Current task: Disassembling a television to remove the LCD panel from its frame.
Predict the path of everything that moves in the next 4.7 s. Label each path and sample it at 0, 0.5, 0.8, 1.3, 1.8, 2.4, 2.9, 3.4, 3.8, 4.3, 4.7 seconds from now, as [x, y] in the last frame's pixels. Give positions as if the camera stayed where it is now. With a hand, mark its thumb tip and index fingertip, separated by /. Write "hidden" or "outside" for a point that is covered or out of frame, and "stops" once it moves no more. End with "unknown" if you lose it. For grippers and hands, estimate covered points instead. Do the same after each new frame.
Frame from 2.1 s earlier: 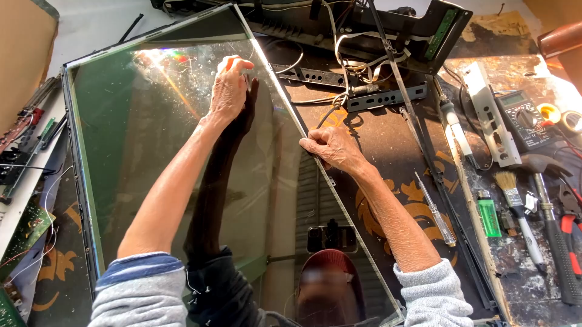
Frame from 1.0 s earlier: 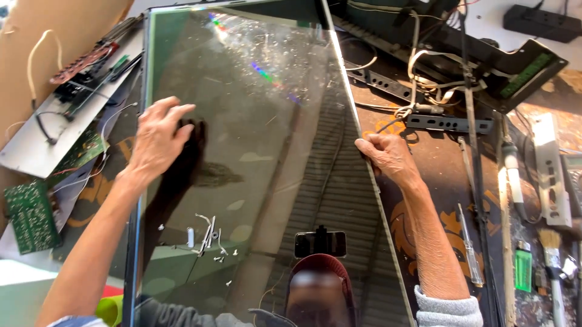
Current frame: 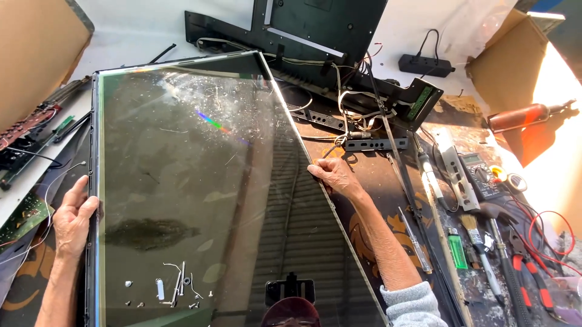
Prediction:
large glossy LCD panel: [214, 195] [210, 193] stops
left hand: [95, 199]/[84, 177] [96, 181]/[88, 166] stops

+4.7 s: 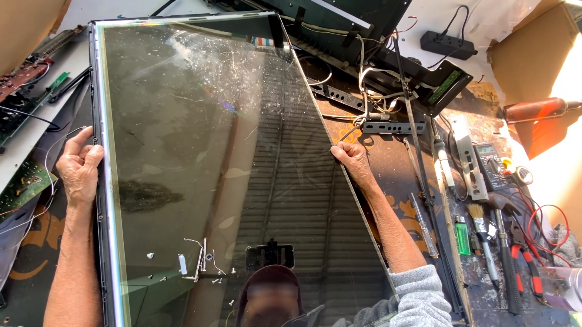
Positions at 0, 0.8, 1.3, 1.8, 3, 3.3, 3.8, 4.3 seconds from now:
right hand: [332, 148]/[346, 160] [337, 111]/[338, 119] [310, 86]/[302, 78] [302, 89]/[301, 77] [299, 85]/[306, 78] [298, 85]/[305, 78] [296, 85]/[305, 78] [296, 85]/[296, 77]

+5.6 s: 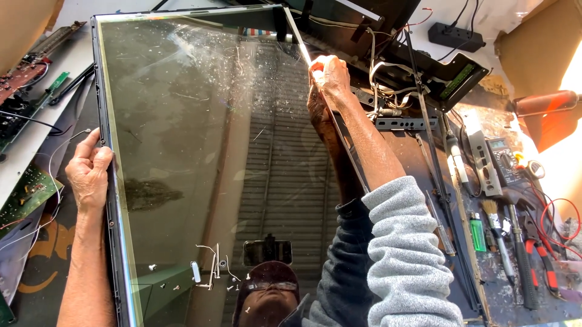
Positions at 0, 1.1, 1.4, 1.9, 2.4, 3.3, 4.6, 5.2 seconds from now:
right hand: [321, 75]/[309, 72] [320, 83]/[310, 80] [368, 122]/[360, 119] [380, 138]/[374, 138] [379, 138]/[372, 139] [378, 140]/[372, 140] [380, 139]/[375, 138] [463, 178]/outside

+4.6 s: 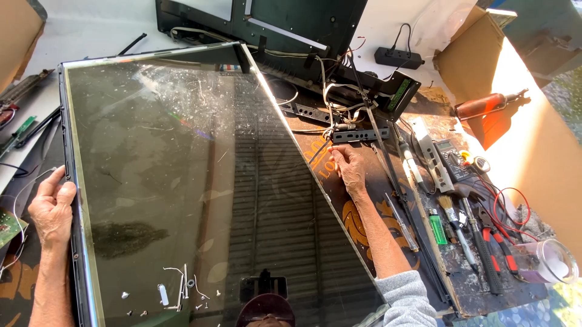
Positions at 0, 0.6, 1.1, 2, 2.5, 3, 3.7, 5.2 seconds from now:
left hand: [70, 182]/[63, 168] [68, 183]/[59, 167] [69, 184]/[61, 168] [71, 183]/[63, 168] [70, 184]/[62, 169] [70, 184]/[62, 167] [72, 184]/[64, 168] [358, 131]/[287, 2]
right hand: [333, 151]/[330, 150] [385, 171]/[487, 179] [330, 150]/[328, 163] [334, 149]/[330, 153] [371, 147]/[437, 126] [354, 147]/[392, 124] [330, 155]/[335, 139] [420, 148]/[473, 113]

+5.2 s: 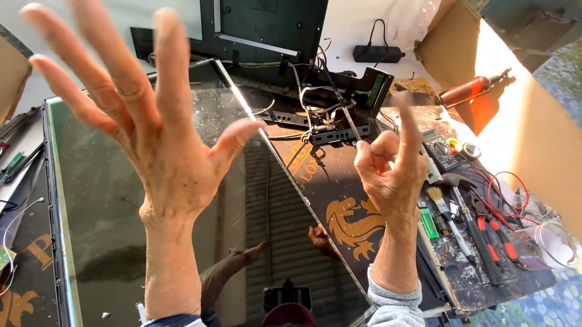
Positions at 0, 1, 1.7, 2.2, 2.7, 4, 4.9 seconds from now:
left hand: [264, 135]/[167, 18] [265, 147]/[200, 55] [212, 119]/outside [70, 181]/[59, 165] [85, 93]/[36, 31] [121, 190]/[107, 154] [121, 192]/[109, 151]
right hand: [367, 143]/[403, 101] [365, 149]/[430, 120] [357, 151]/[422, 114] [329, 133]/[343, 98] [307, 145]/[308, 161] [309, 146]/[306, 155] [308, 146]/[305, 155]

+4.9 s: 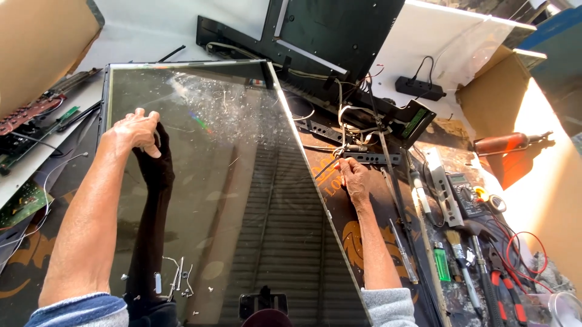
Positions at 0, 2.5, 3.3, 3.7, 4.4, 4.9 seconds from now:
left hand: [158, 161]/[155, 122] [231, 135]/[166, 28] [100, 163]/[95, 140] [97, 167]/[92, 143] stops
right hand: [339, 158]/[335, 166] [389, 176]/[466, 147] [328, 158]/[324, 156] stops

